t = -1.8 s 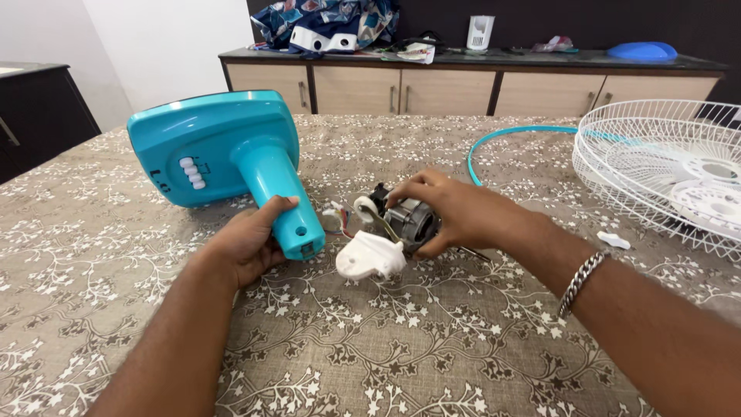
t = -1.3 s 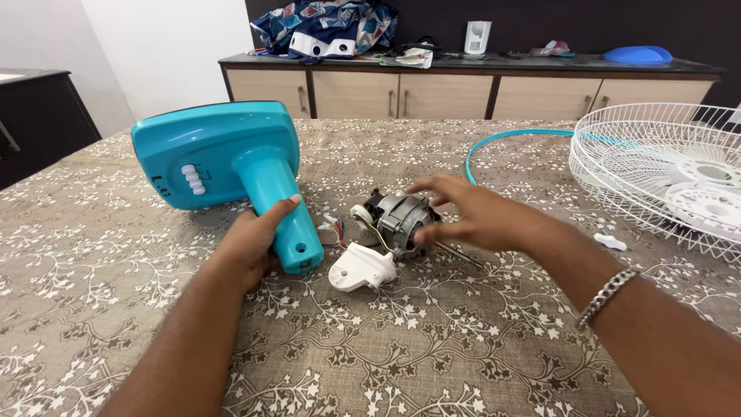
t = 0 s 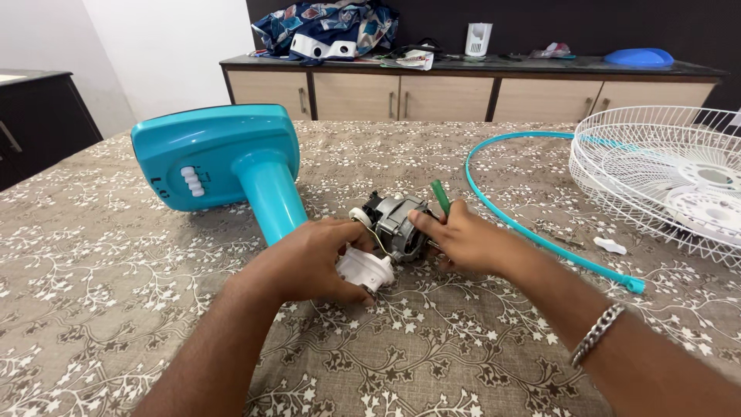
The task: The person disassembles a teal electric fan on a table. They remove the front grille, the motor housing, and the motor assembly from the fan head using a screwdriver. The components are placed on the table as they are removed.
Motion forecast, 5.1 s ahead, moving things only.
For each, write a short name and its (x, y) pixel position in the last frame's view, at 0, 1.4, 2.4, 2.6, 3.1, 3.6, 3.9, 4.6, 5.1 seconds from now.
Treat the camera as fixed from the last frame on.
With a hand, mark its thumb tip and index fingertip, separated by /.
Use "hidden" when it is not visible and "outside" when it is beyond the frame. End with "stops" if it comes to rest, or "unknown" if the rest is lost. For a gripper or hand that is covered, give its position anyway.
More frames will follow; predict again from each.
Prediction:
teal fan base with neck: (229, 168) (229, 168) (220, 165) (212, 161) (189, 177) (202, 181) (199, 182) (212, 171) (213, 177)
metal fan motor with white bracket: (396, 228) (400, 224) (399, 225) (398, 227) (404, 221) (417, 207) (418, 207) (416, 210) (416, 216)
green-handled screwdriver: (445, 205) (458, 208) (447, 241) (448, 239) (449, 230) (463, 214) (464, 214) (457, 219) (464, 230)
left hand: (362, 305)/(368, 252) (353, 261)/(359, 221) (274, 188)/(274, 198) (269, 188)/(266, 193) (273, 191)/(247, 187) (297, 196)/(253, 190) (293, 196)/(255, 187) (272, 184)/(263, 183) (315, 195)/(280, 175)
right hand: (415, 217)/(451, 226) (448, 209)/(451, 235) (428, 247)/(432, 269) (437, 252)/(435, 270) (434, 238)/(432, 263) (447, 218)/(442, 236) (448, 219)/(446, 237) (439, 228)/(433, 241) (451, 229)/(454, 259)

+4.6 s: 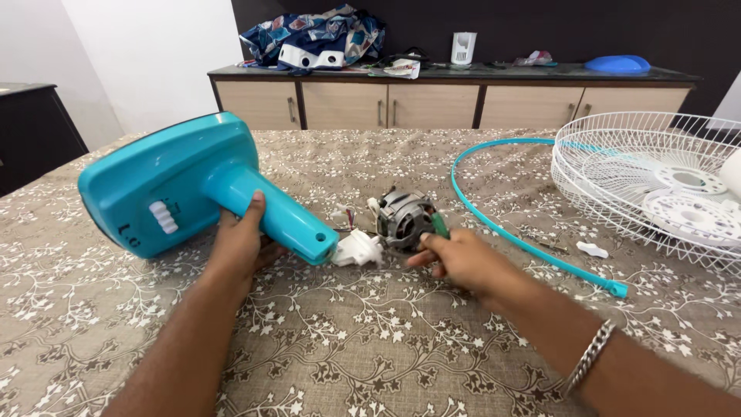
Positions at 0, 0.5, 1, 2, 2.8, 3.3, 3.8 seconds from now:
metal fan motor with white bracket: (402, 221) (402, 228) (415, 229) (371, 268) (371, 272) stops
green-handled screwdriver: (442, 229) (449, 241) (464, 208) (460, 243) (452, 244) (454, 246) (460, 247)
left hand: (258, 200)/(250, 198) (302, 210)/(267, 191) (441, 255)/(393, 198) (376, 316)/(381, 234) (408, 237)/(391, 238) (402, 242)/(387, 239) (405, 242)/(389, 237)
right hand: (425, 239)/(420, 252) (436, 239)/(440, 269) (439, 210)/(444, 231) (426, 243)/(434, 270) (425, 256)/(427, 273) (426, 251)/(425, 270) (426, 262)/(426, 270)

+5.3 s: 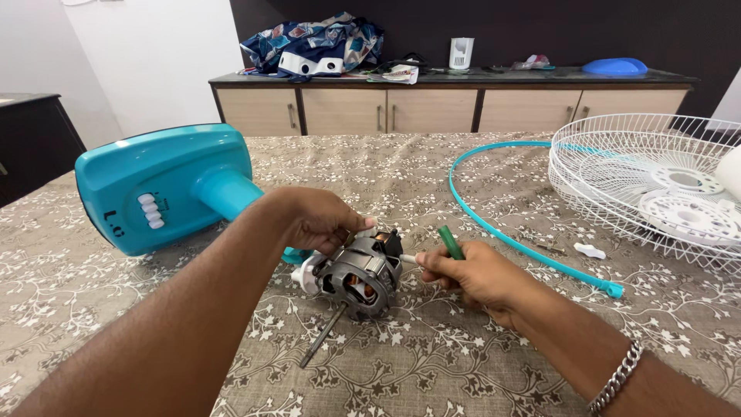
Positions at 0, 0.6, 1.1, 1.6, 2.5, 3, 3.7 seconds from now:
green-handled screwdriver: (454, 248) (439, 250) (441, 242) (437, 248) (448, 257) (441, 242) (444, 257)
left hand: (374, 220)/(354, 239) (370, 231)/(366, 237) (350, 240)/(368, 237) (347, 245)/(362, 240) (343, 247)/(367, 238) stops
right hand: (421, 259)/(431, 272) (417, 253)/(421, 273) (411, 251)/(418, 269) (415, 253)/(428, 261) (438, 266)/(432, 254) (418, 250)/(419, 269) (417, 277)/(424, 268)

